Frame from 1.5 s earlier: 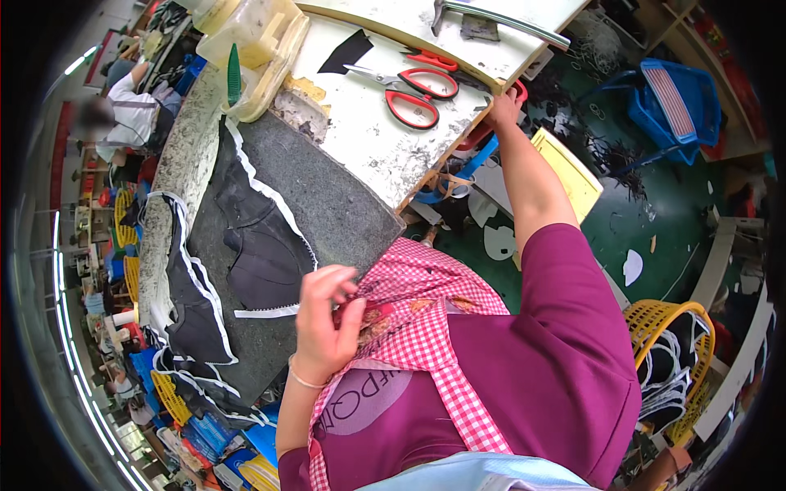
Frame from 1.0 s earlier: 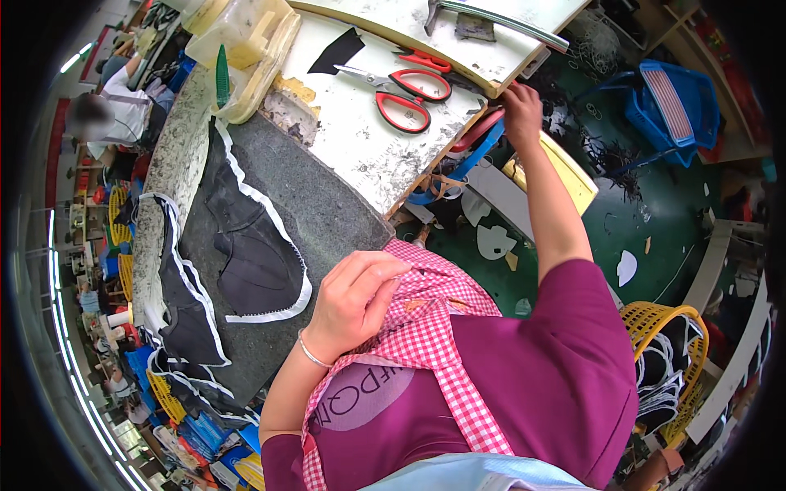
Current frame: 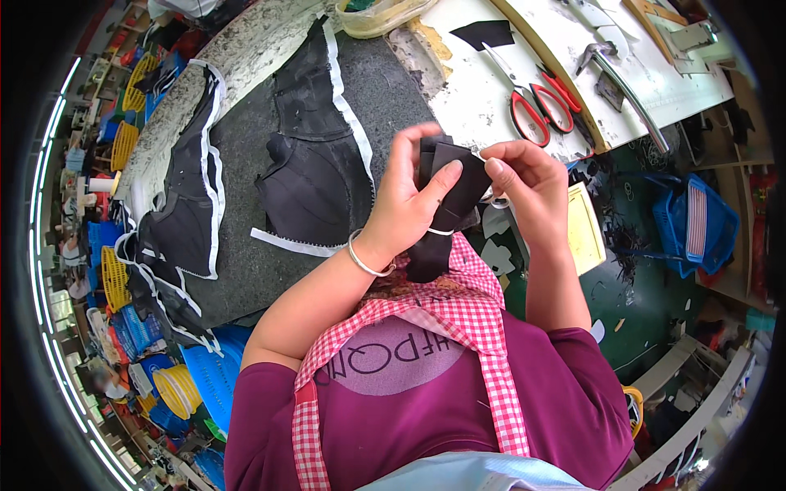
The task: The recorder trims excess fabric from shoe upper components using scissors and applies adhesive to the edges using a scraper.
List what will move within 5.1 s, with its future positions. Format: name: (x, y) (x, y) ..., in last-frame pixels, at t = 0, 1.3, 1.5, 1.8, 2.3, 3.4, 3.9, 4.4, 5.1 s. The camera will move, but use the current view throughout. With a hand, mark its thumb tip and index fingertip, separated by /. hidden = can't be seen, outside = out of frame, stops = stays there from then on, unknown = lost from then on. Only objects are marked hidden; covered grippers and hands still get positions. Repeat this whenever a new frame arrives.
red-handled scissors: (528, 96) (534, 114) (522, 202) (512, 213) (490, 218) (500, 210) (595, 168) (471, 130) (446, 116)
banded bundle of black strips: (445, 206) (417, 191) (420, 193) (420, 198) (418, 204) (459, 218) hidden hidden hidden
short black fabric piece: hidden hidden hidden hidden hidden (438, 179) (441, 173) (369, 222) (278, 135)
left hand: (457, 163)/(455, 142) (414, 170)/(404, 133) (417, 170)/(413, 132) (418, 175)/(416, 139) (424, 179)/(417, 146) (443, 210)/(423, 151) (438, 185)/(430, 164) (352, 231)/(348, 218) (279, 180)/(269, 178)
right hand: (489, 161)/(490, 153) (550, 144)/(558, 120) (533, 237)/(533, 189) (515, 255)/(530, 204) (503, 243)/(507, 205) (447, 254)/(483, 220) (576, 159)/(576, 161) (483, 156)/(488, 123) (280, 136)/(281, 131)

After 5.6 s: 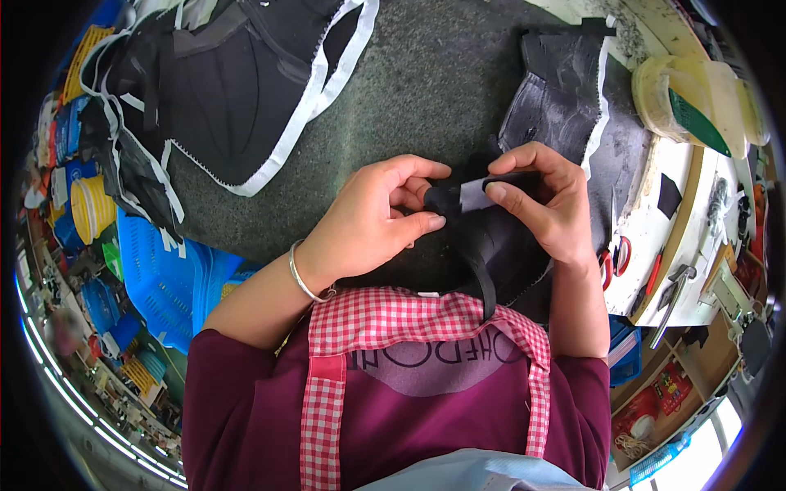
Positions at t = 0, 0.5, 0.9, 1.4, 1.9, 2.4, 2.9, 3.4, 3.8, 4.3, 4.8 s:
banded bundle of black strips: hidden hidden hidden hidden hidden hidden hidden hidden hidden (586, 356) (561, 330)
black shoe upper with white trim: (522, 166) (520, 181) (521, 178) (521, 159) (518, 165) (517, 164) (512, 201) stops
short black fabric piece: (481, 193) (469, 199) (462, 194) (451, 188) (458, 194) (458, 191) (565, 215) hidden hidden hidden hidden
left hand: (438, 225)/(446, 178) (424, 214)/(435, 150) (422, 212)/(433, 142) (443, 210)/(435, 136) (438, 209)/(423, 154) (439, 215)/(438, 191) (411, 186)/(421, 172) (396, 126)/(399, 40) (532, 329)/(562, 317) (573, 372)/(597, 336) (594, 324)/(586, 316)
right hand: (491, 191)/(497, 172) (475, 192)/(481, 176) (470, 187)/(478, 174) (463, 195)/(471, 179) (487, 197)/(496, 193) (481, 183)/(493, 179) (596, 214)/(601, 218) (581, 265)/(584, 265) (591, 209)/(592, 205) (569, 356)/(586, 376) (590, 328)/(598, 326)

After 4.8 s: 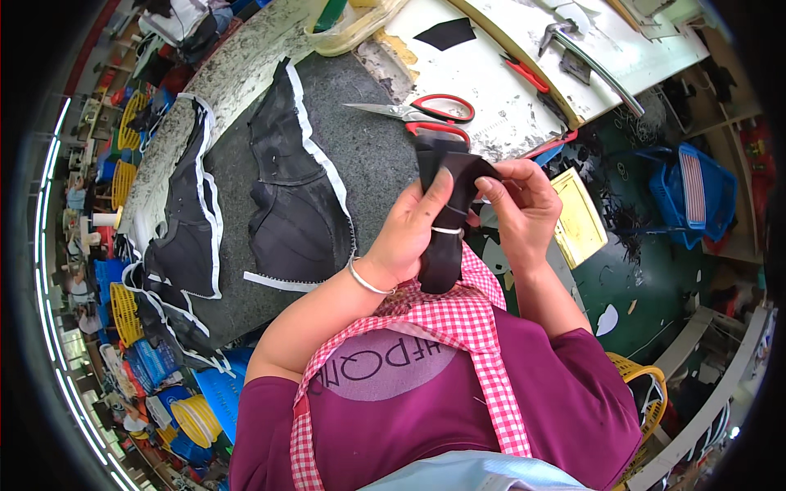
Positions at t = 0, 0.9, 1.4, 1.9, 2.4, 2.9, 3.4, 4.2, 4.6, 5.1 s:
banded bundle of black strips: (445, 215) (440, 217) (428, 196) (395, 183) (397, 167) (402, 167) (415, 188) (360, 184) (377, 201) (391, 206)
black round-ended fabric strip: hidden (483, 195) (477, 166) (421, 138) (416, 124) (439, 192) (443, 203) (506, 131) (446, 116) (446, 116)
left hand: (444, 172)/(470, 179) (436, 176)/(456, 188) (424, 166)/(438, 164) (360, 146)/(390, 150) (434, 207)/(390, 135) (425, 191)/(401, 140) (433, 222)/(419, 161) (382, 228)/(372, 187) (365, 216)/(397, 178) (384, 165)/(414, 177)
right hand: (481, 181)/(492, 171) (517, 174)/(521, 173) (509, 139)/(516, 133) (425, 219)/(433, 187) (446, 192)/(453, 203) (424, 210)/(440, 150) (453, 200)/(446, 185) (518, 128)/(508, 113) (412, 166)/(417, 148) (440, 155)/(445, 151)

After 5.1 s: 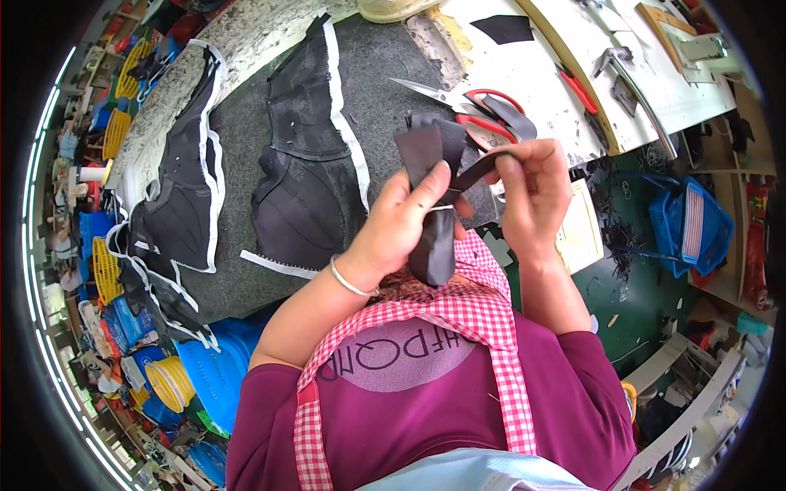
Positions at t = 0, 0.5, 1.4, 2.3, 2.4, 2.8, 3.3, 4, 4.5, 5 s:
banded bundle of black strips: (436, 203) (446, 204) (446, 201) (354, 161) (336, 148) (386, 141) (449, 155) (457, 185) (436, 170) (376, 149)
black round-ended fabric strip: hidden hidden hidden hidden hidden hidden hidden (488, 141) (500, 252) (519, 227)
left hand: (440, 159)/(462, 174) (432, 160)/(461, 182) (426, 169)/(454, 160) (306, 126)/(329, 111) (274, 123)/(304, 105) (364, 113)/(381, 105) (450, 141)/(469, 127) (453, 154)/(469, 149) (458, 157)/(462, 155) (353, 105)/(367, 102)
right hand: (498, 160)/(504, 157) (510, 139)/(521, 129) (471, 213)/(461, 197) (472, 280)/(494, 271) (471, 291)/(501, 279) (624, 287)/(590, 286) (474, 226)/(452, 209) (493, 172)/(486, 155) (496, 234)/(504, 228) (560, 251)/(551, 243)

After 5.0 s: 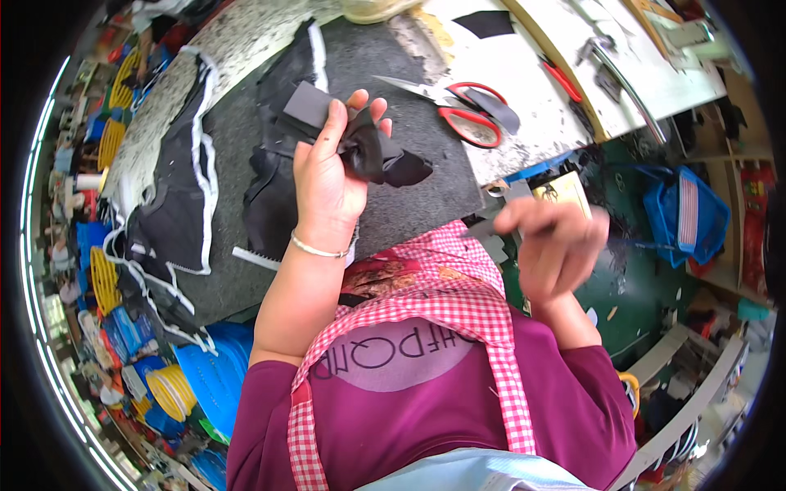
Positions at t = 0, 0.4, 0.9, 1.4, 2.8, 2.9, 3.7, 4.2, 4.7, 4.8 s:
red-handled scissors: (450, 103) (450, 103) (450, 103) (450, 103) (450, 103) (450, 103) (474, 114) (487, 120) (431, 185) (430, 185)
banded bundle of black strips: (359, 145) (436, 170) (571, 181) hidden hidden hidden hidden hidden hidden hidden
black shoe upper with white trim: (278, 160) (278, 160) (278, 160) (278, 160) (293, 182) (293, 189) (275, 137) stops
black round-ended fabric strip: (501, 211) (546, 202) (580, 183) hidden (263, 185) (270, 178) (244, 144) (284, 144) (342, 142) (349, 157)
left hand: (335, 103)/(349, 100) (431, 139)/(452, 137) (483, 248)/(488, 185) (204, 195)/(208, 184) (260, 195)/(261, 184) (263, 195)/(262, 182) (246, 166)/(258, 161) (278, 146)/(294, 149) (337, 151)/(348, 159) (348, 158)/(358, 165)
right hand: (545, 233)/(534, 225) (545, 189)/(538, 171) (573, 170)/(568, 179) (614, 176)/(609, 173) (282, 144)/(265, 122) (272, 164)/(240, 142) (336, 113)/(334, 87) (516, 142)/(505, 111) (426, 256)/(438, 175) (419, 241)/(438, 185)

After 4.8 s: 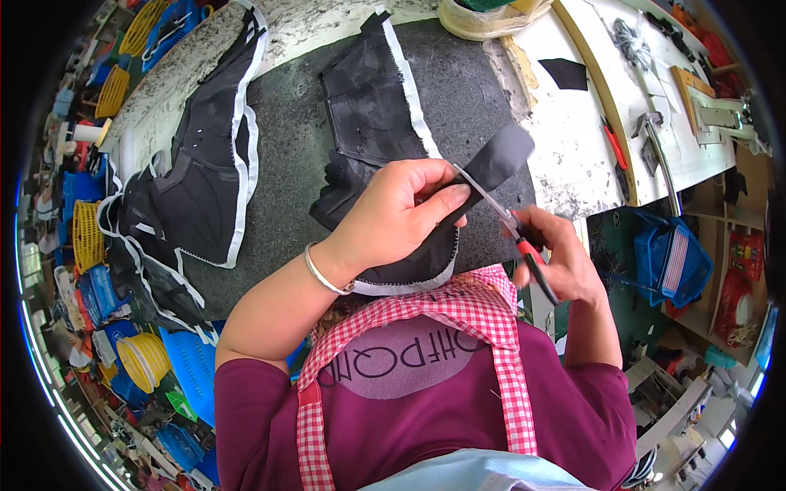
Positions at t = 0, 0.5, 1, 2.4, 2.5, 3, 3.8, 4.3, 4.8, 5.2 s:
red-handled scissors: (513, 228) (544, 155) stops
black shoe upper with white trim: (375, 145) (375, 145) (384, 182) (367, 177) (369, 176) (370, 175) (369, 176) (368, 167) stops
black round-ended fabric strip: (461, 190) (403, 190) (356, 186) (343, 215) (343, 217) (342, 214) (342, 207) (345, 201) stops
left hand: (463, 192)/(466, 200) (398, 190)/(397, 178) (338, 213)/(343, 208) (332, 230)/(344, 210) (333, 231)/(344, 211) (342, 228)/(337, 230) (334, 232)/(324, 231) (338, 242)/(344, 216) (331, 231)/(323, 209) (340, 211)/(313, 194)
right hand: (502, 282)/(514, 226) (455, 188)/(464, 151) (358, 177)/(350, 176) (345, 209)/(344, 197) (344, 210)/(345, 197) (343, 212)/(343, 192) (355, 194)/(355, 186) (358, 189)/(361, 181) (356, 177)/(355, 171) (355, 185)/(359, 176)

